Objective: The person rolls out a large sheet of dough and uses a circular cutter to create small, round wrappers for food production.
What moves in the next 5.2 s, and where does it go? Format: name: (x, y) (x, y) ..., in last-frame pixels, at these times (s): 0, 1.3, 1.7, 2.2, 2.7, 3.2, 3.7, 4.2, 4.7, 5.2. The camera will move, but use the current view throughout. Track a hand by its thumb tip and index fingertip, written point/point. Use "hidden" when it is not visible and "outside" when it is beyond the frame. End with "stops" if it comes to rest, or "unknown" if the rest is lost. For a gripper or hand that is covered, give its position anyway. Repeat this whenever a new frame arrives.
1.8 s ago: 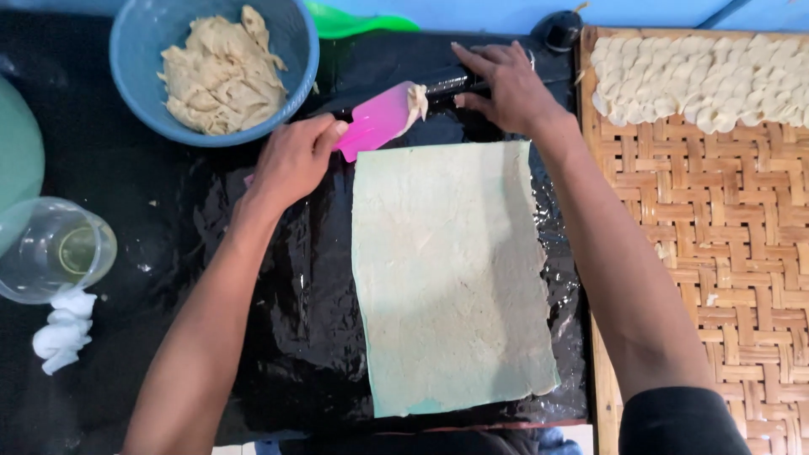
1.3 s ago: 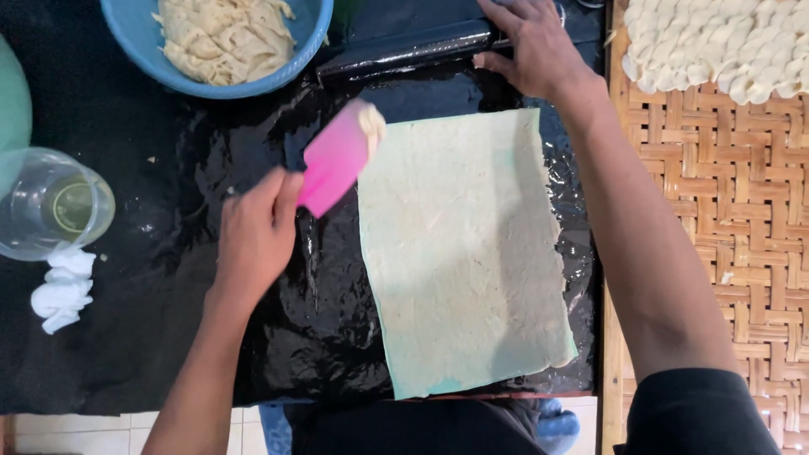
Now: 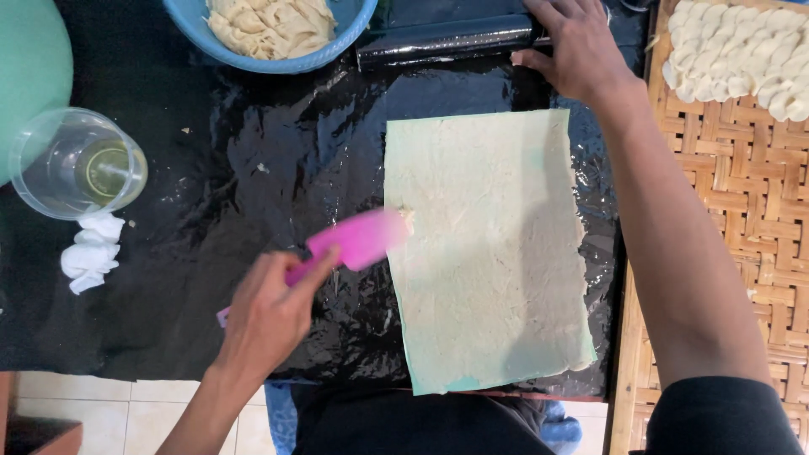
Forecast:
pink spatula: (326, 255) (245, 184) stops
black rolling pin: (463, 40) (394, 194) (391, 187) stops
left hand: (308, 286)/(335, 254) (397, 215)/(347, 135) (421, 228)/(372, 146) (415, 218)/(343, 142) (411, 200)/(363, 136) (418, 185)/(359, 149) (409, 214)/(369, 151) (409, 213)/(395, 207) (408, 207)/(395, 162) (413, 230)/(398, 188)
right hand: (518, 58)/outside (434, 176)/(445, 118) (436, 156)/(443, 106) (435, 169)/(442, 116) (435, 168)/(435, 118) stops

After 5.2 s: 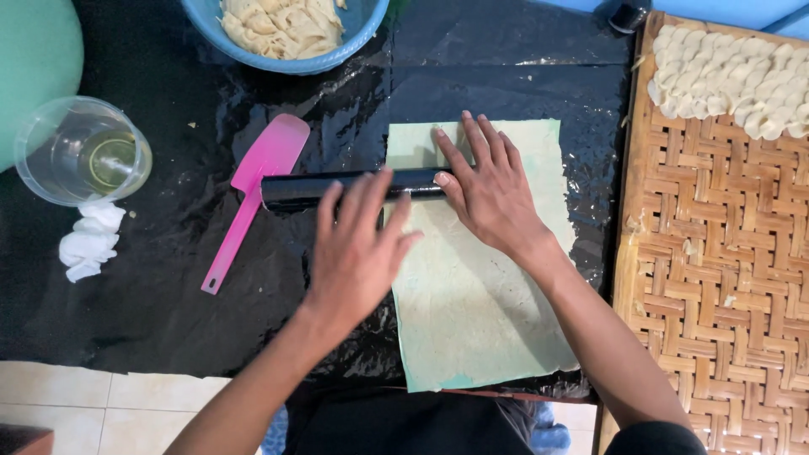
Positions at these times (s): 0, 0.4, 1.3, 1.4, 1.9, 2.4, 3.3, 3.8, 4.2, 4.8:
black rolling pin: (387, 186) (394, 199) (391, 254) (393, 266) (395, 202) (415, 166) (424, 239) (411, 244) (362, 183) (347, 159)
small black round cutter: (628, 15) (628, 15) (628, 15) (628, 15) (628, 15) (628, 15) (628, 15) (628, 15) (628, 15) (645, 11)
rolled dough sheet on green plastic: (480, 254) (480, 254) (480, 254) (480, 254) (483, 242) (485, 229) stops
left hand: (418, 236)/(405, 194) (389, 192)/(363, 139) (364, 301)/(375, 254) (368, 299)/(366, 256) (366, 229)/(358, 181) (402, 180)/(383, 138) (404, 295)/(388, 246) (398, 280)/(373, 236) (355, 240)/(315, 207) (339, 210)/(305, 174)
right hand: (438, 175)/(438, 128) (444, 215)/(450, 158) (458, 289)/(472, 234) (460, 316)/(465, 258) (436, 392)/(430, 303) (449, 216)/(471, 137) (470, 293)/(488, 233) (520, 275)/(522, 250) (466, 176)/(471, 164) (616, 24)/outside

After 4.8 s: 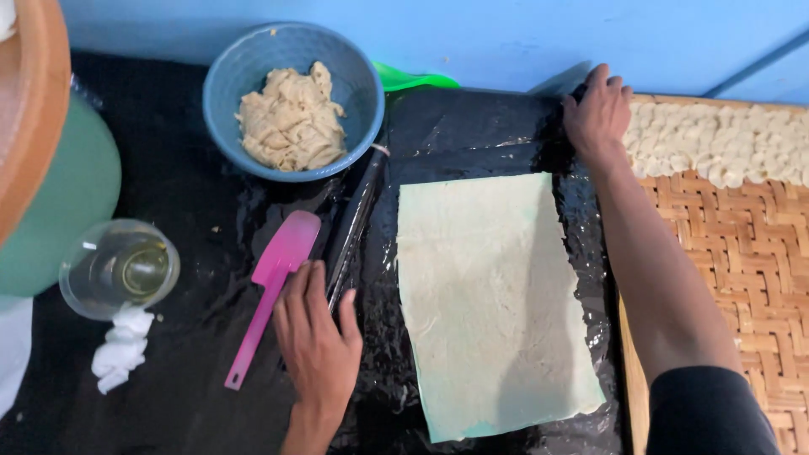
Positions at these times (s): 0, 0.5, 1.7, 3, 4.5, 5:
black rolling pin: (349, 238) (308, 234) stops
small black round cutter: (587, 91) (549, 169) (395, 199) (427, 190) (459, 188) (499, 184)
left hand: (348, 290)/(316, 262) (386, 203)/(392, 167) (374, 206)/(379, 174) (373, 202)/(382, 174) stops
right hand: (565, 101)/(594, 79) (546, 147)/(557, 171) (391, 208)/(415, 193) (415, 201)/(437, 180) (445, 196)/(474, 183) (488, 192)/(516, 166)

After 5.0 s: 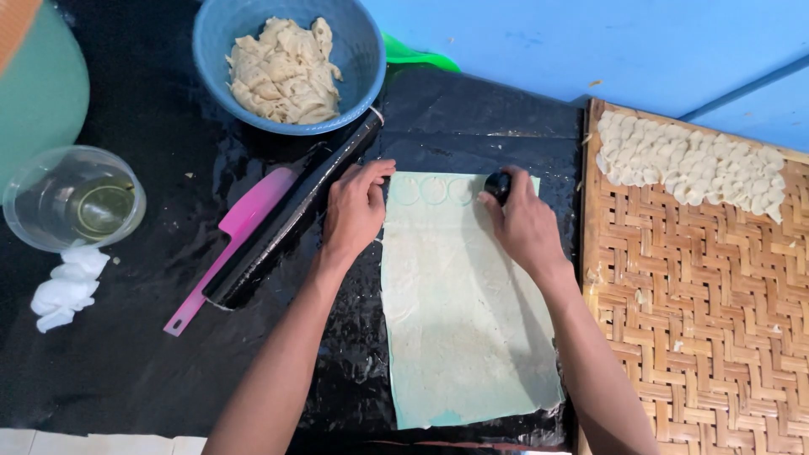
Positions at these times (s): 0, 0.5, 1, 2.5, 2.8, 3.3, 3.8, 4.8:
small black round cutter: (498, 186) (482, 186) (524, 182) (536, 191) (549, 185) (402, 217) (399, 217) (428, 213)
left hand: (372, 186)/(389, 162) (372, 185)/(389, 163) (374, 185)/(390, 163) (378, 186)/(397, 165) (377, 186)/(395, 163) (369, 186)/(383, 141) (369, 186)/(381, 147) (372, 186)/(386, 149)
right hand: (485, 192)/(513, 171) (469, 190)/(498, 183) (505, 188)/(530, 174) (518, 191)/(546, 190) (532, 179)/(558, 178) (387, 231)/(407, 200) (384, 224)/(412, 200) (409, 226)/(433, 205)

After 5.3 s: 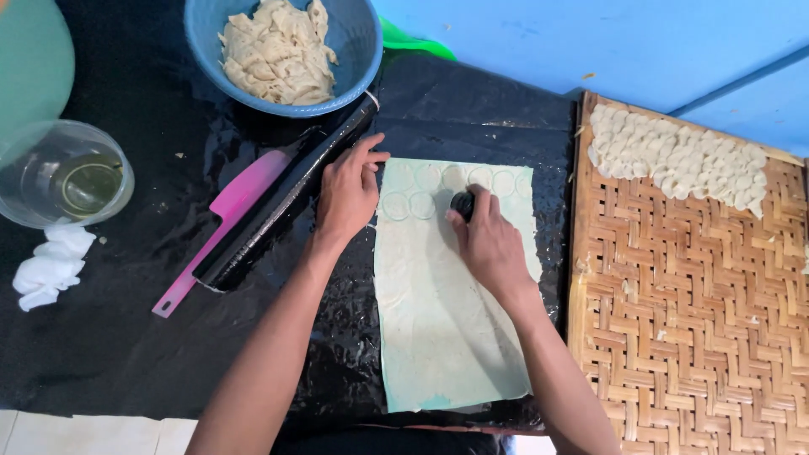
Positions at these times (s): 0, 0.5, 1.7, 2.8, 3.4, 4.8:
small black round cutter: (463, 203) (450, 199) (477, 204) (501, 206) (527, 205) (391, 234)
right hand: (452, 210)/(477, 185) (434, 204)/(463, 196) (458, 210)/(484, 194) (483, 211)/(511, 204) (514, 207)/(541, 193) (374, 249)/(399, 228)

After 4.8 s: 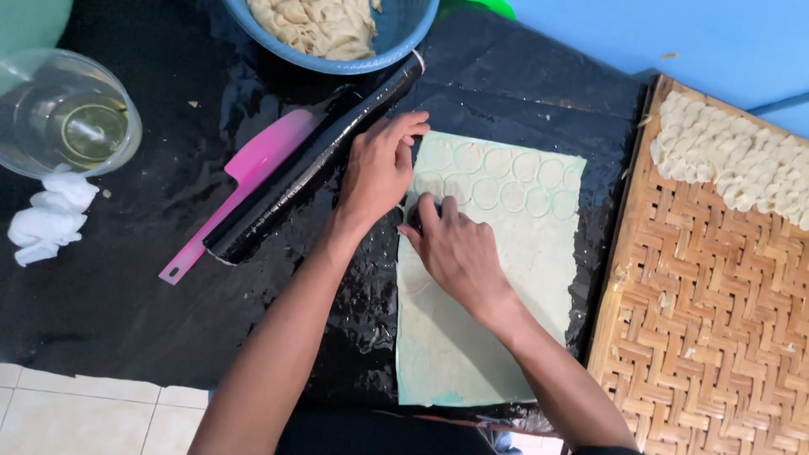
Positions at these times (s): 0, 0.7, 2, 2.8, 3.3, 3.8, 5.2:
small black round cutter: (420, 216) (460, 219) (486, 216) (518, 225) (511, 222) (547, 231) (562, 233)
right hand: (400, 230)/(429, 210) (442, 230)/(471, 204) (465, 217)/(502, 216) (499, 233)/(533, 214) (493, 222)/(528, 219) (529, 237)/(562, 223) (544, 231)/(575, 236)

